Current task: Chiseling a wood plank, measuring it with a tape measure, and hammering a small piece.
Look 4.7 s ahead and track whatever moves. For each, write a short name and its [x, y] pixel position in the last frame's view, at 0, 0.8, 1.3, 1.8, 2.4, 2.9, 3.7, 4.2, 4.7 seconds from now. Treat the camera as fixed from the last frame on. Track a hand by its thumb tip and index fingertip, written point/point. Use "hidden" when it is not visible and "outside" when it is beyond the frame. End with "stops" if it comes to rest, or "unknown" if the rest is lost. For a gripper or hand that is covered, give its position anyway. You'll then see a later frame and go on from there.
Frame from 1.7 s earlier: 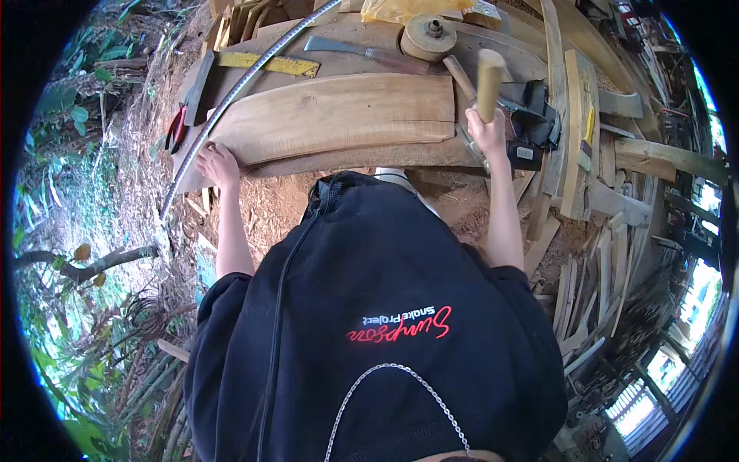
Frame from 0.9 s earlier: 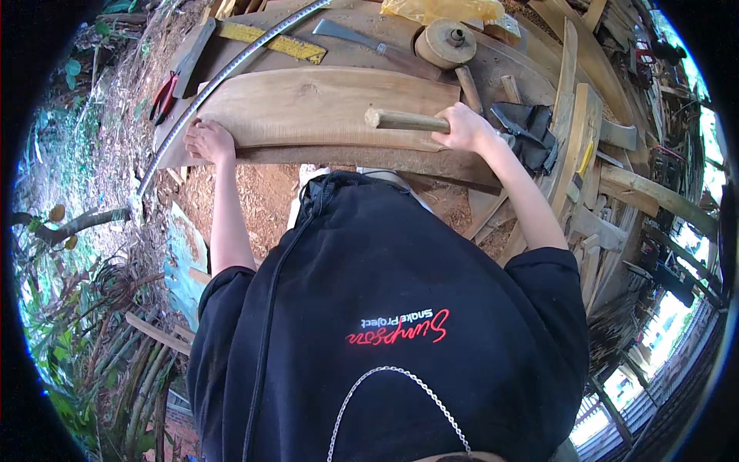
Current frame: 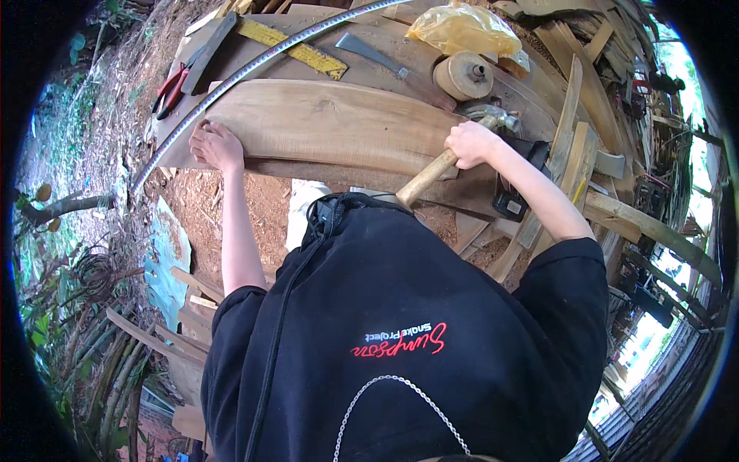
claw hammer with wooden handle: [453, 156] [467, 121] [465, 107] [469, 100] [472, 93] [477, 94] [501, 101] [503, 106] [497, 99]
left hand: [215, 122]/[203, 123] [210, 126]/[196, 127] [200, 122]/[193, 132] stops
right hand: [460, 158]/[460, 151] [461, 133]/[464, 128] [461, 121]/[470, 117] [462, 113]/[470, 111] [463, 112]/[473, 112] [465, 110]/[477, 116] [481, 102]/[492, 111] [483, 103]/[492, 113] [476, 95]/[484, 104]

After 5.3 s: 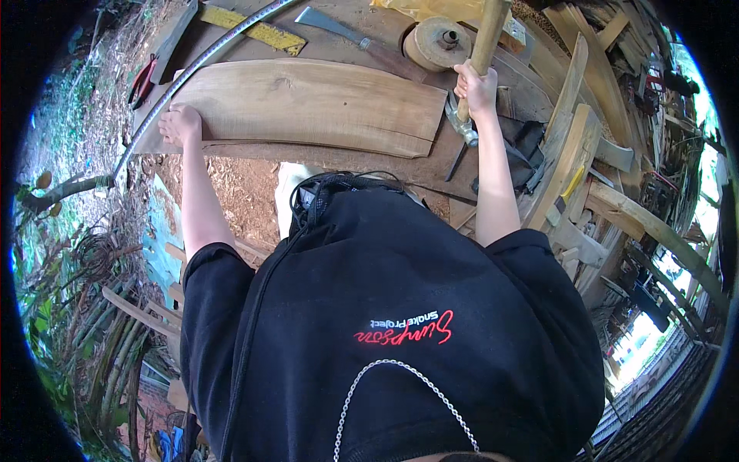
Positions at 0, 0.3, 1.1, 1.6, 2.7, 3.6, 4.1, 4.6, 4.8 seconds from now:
claw hammer with wooden handle: [477, 72] [474, 77] [471, 78] [467, 71] [462, 57] [400, 94] [335, 138] [355, 119] [384, 142]
left hand: [172, 104]/[165, 115] [172, 103]/[164, 115] [172, 103]/[164, 115] [172, 103]/[166, 114] [179, 111]/[178, 108] [191, 108]/[185, 104] [308, 162]/[300, 145] [312, 168]/[310, 161] [343, 168]/[354, 164]
right hand: [453, 65]/[459, 73] [452, 70]/[455, 81] [449, 73]/[451, 84] [447, 66]/[451, 78] [446, 54]/[449, 64] [393, 106]/[409, 98] [332, 148]/[338, 136] [372, 141]/[383, 121] [399, 119]/[395, 106]

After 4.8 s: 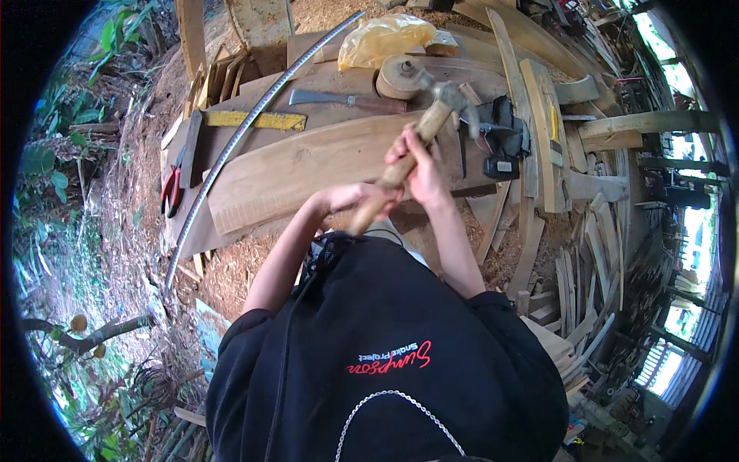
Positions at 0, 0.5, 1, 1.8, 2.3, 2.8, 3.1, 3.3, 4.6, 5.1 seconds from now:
claw hammer with wooden handle: [404, 162] [399, 191] [394, 186] [389, 193] [441, 182] [451, 146] [450, 141] stops
narrow chisel with long brown handle: [461, 144] [461, 144] [461, 144] [461, 144] [461, 144] [461, 144] [461, 144] [461, 144] [551, 109] [496, 150]
narrow chisel with reddish handle: [471, 96] [471, 96] [471, 96] [471, 96] [471, 96] [471, 96] [471, 96] [471, 96] [462, 107] [418, 89]
left hand: [382, 197]/[388, 193] [307, 169]/[301, 169] [310, 170]/[304, 171] [310, 170]/[304, 170] [304, 170]/[299, 173] [299, 177]/[295, 177] [297, 176]/[292, 178] [297, 176]/[292, 178] [466, 109]/[451, 106] [431, 98]/[425, 91]
right hand: [407, 136]/[398, 131] [383, 175]/[398, 182] [383, 167]/[398, 175] [382, 168]/[395, 177] [426, 157]/[438, 167] [437, 133]/[451, 135] [436, 127]/[451, 127] [434, 126]/[449, 125] [578, 111]/[576, 111] [524, 175]/[513, 173]

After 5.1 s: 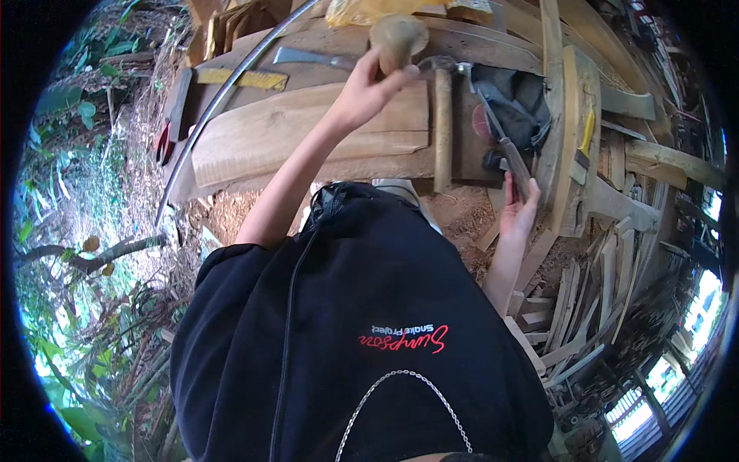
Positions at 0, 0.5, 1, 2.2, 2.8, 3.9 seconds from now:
narrow chisel with long brown handle: [506, 143] [446, 177] [489, 189] [398, 173] [365, 143] [469, 178]
narrow chisel with reddish handle: [390, 58] [368, 137] [364, 132] [304, 131] [263, 135] [383, 145]
left hand: [411, 70]/[410, 60] [391, 153]/[389, 136] [389, 142]/[379, 124] [327, 132]/[321, 127] [287, 129]/[281, 125] [398, 162]/[391, 149]
right hand: [534, 180]/[524, 173] [436, 198]/[430, 192] [481, 204]/[466, 193] [387, 177]/[383, 179] [361, 163]/[352, 173] [465, 190]/[458, 187]

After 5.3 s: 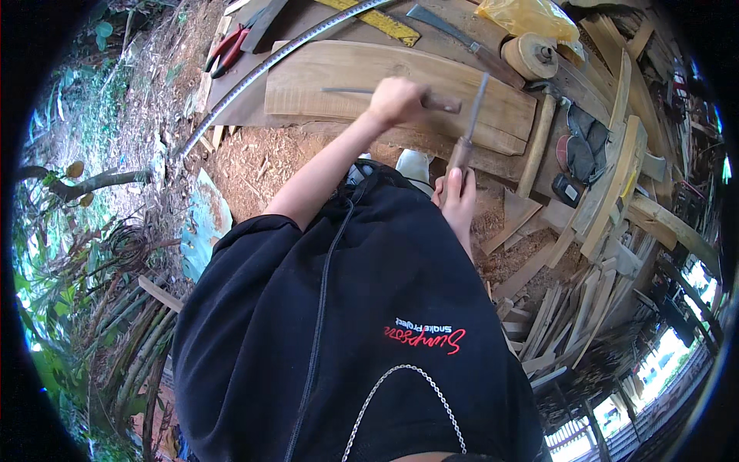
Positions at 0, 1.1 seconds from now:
narrow chisel with long brown handle: [466, 139] [517, 165]
right hand: [470, 169]/[461, 172] [508, 179]/[498, 181]

